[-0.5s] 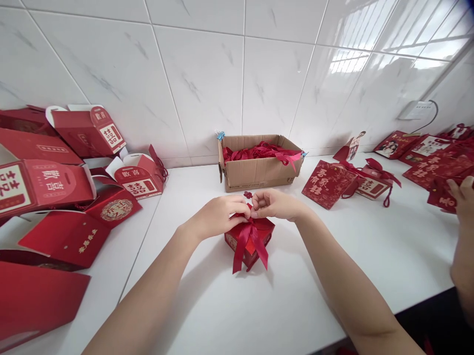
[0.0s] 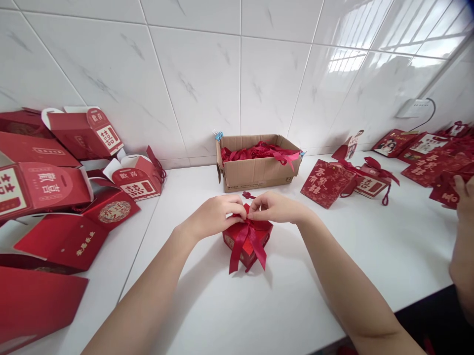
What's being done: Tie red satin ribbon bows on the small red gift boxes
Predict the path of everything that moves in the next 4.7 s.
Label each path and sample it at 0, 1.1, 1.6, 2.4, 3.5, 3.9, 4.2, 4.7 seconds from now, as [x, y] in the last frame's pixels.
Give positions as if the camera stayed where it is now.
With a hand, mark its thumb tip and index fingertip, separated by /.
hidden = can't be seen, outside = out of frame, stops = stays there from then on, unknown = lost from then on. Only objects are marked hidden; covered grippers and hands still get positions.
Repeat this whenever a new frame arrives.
left hand: [240, 217]/[244, 225] [241, 217]/[245, 225] [244, 217]/[248, 219] [242, 219]/[245, 220] [241, 219]/[241, 221] [242, 217]/[238, 223] [243, 217]/[238, 223] [240, 213]/[237, 218]

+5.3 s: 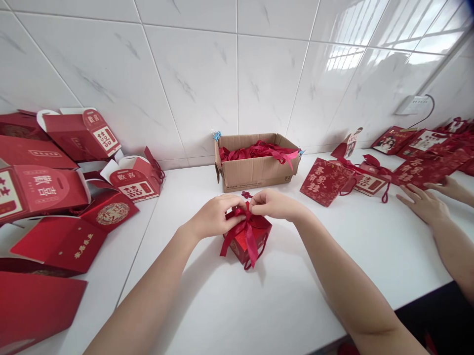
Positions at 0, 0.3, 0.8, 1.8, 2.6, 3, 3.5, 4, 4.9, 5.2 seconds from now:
left hand: [242, 215]/[246, 215] [240, 216]/[246, 218] [240, 217]/[241, 221] [237, 213]/[242, 220] [235, 214]/[241, 220] [235, 214]/[241, 220] [243, 220]/[244, 213] [236, 207]/[232, 218] [233, 204]/[229, 216] [234, 201]/[229, 213]
right hand: [253, 212]/[261, 214] [253, 214]/[258, 215] [253, 217]/[258, 222] [248, 216]/[256, 219] [251, 212]/[252, 209] [256, 215]/[257, 212] [248, 210]/[253, 213] [256, 215]/[259, 222] [260, 229]/[266, 238] [265, 208]/[266, 224]

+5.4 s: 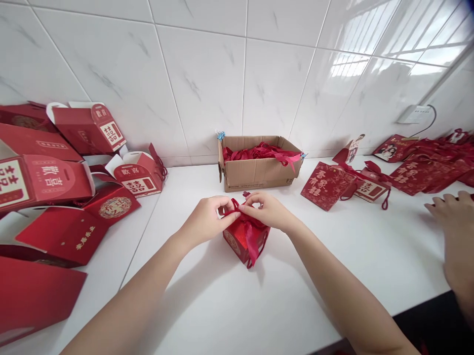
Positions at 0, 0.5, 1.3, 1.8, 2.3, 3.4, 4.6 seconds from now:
red satin ribbon bow: [246, 220] [247, 222] [249, 219] [248, 220] [250, 222] [243, 221] [236, 223]
left hand: [240, 213]/[232, 218] [236, 230]/[230, 238] [236, 233]/[230, 239] [243, 221]/[248, 218] [249, 222]/[252, 226] [231, 213]/[229, 217] [240, 203]/[238, 212]
right hand: [242, 206]/[246, 215] [242, 209]/[252, 214] [251, 208]/[255, 213] [257, 222]/[253, 222] [260, 220]/[256, 223] [262, 222]/[258, 222] [242, 226]/[235, 221]

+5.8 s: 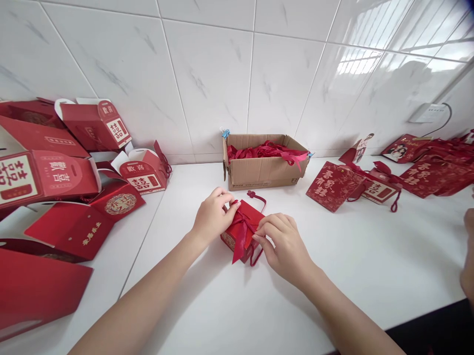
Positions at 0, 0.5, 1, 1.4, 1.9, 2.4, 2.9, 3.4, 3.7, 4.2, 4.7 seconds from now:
small red gift box with gold emblem: [241, 232] [243, 231] [247, 232] [250, 232] [251, 232] [253, 232] [251, 233] [249, 229] [258, 224] [331, 212] [334, 189]
red satin ribbon bow: [244, 220] [246, 219] [251, 219] [253, 220] [254, 219] [254, 218] [254, 219] [252, 216] [261, 211] [340, 201] [342, 184]
left hand: [239, 203]/[233, 211] [233, 202]/[231, 193] [228, 231]/[239, 196] [213, 235]/[234, 203] [227, 225]/[226, 220] [234, 214]/[228, 216] [195, 233]/[194, 221] [196, 242]/[197, 229] [196, 243]/[197, 229] [198, 236]/[198, 225] [200, 238]/[198, 227]
right hand: [262, 233]/[260, 242] [273, 214]/[269, 206] [258, 258]/[273, 193] [268, 249]/[274, 192] [287, 227]/[271, 202] [269, 212]/[266, 212] [282, 254]/[290, 251] [236, 251]/[277, 212] [253, 240]/[280, 212] [323, 218]/[351, 206] [324, 196]/[354, 189]

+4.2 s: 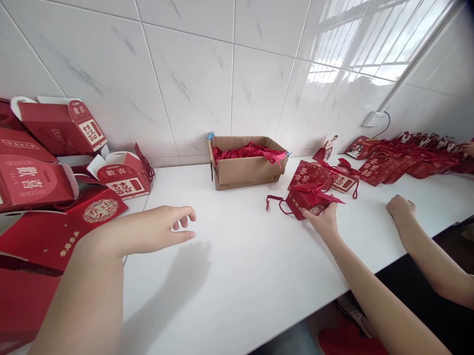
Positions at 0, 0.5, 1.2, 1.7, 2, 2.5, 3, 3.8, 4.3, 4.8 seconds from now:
small red gift box with gold emblem: [307, 202] [309, 183] stops
red satin ribbon bow: [313, 192] [314, 179] stops
plain red gift box with window: [24, 311] [24, 311] [24, 311] [46, 320] [58, 325] [225, 214] [237, 210] [239, 229] [241, 225] [242, 227]
right hand: [301, 208]/[322, 196] [301, 190]/[324, 183] [294, 162]/[343, 137] unknown

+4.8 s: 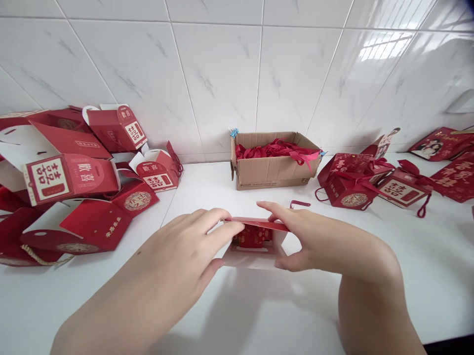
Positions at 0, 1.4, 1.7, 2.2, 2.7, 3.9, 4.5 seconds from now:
plain red gift box with window: [254, 242] [250, 220] [251, 218] [251, 215] [252, 216] [200, 182] [205, 181]
short red ribbon scrap: [298, 203] [298, 203] [298, 203] [298, 203] [298, 203] [297, 203] [315, 196]
left hand: [210, 251]/[242, 231] [232, 202]/[239, 198] [230, 202]/[238, 205] [232, 199]/[242, 190] [236, 210]/[244, 205] [191, 172]/[181, 159] [216, 166]/[189, 140]
right hand: [281, 260]/[258, 207] [269, 203]/[271, 202] [272, 204]/[278, 203] [271, 201]/[270, 191] [274, 207]/[264, 201] [290, 206]/[296, 198] [312, 203]/[305, 195]

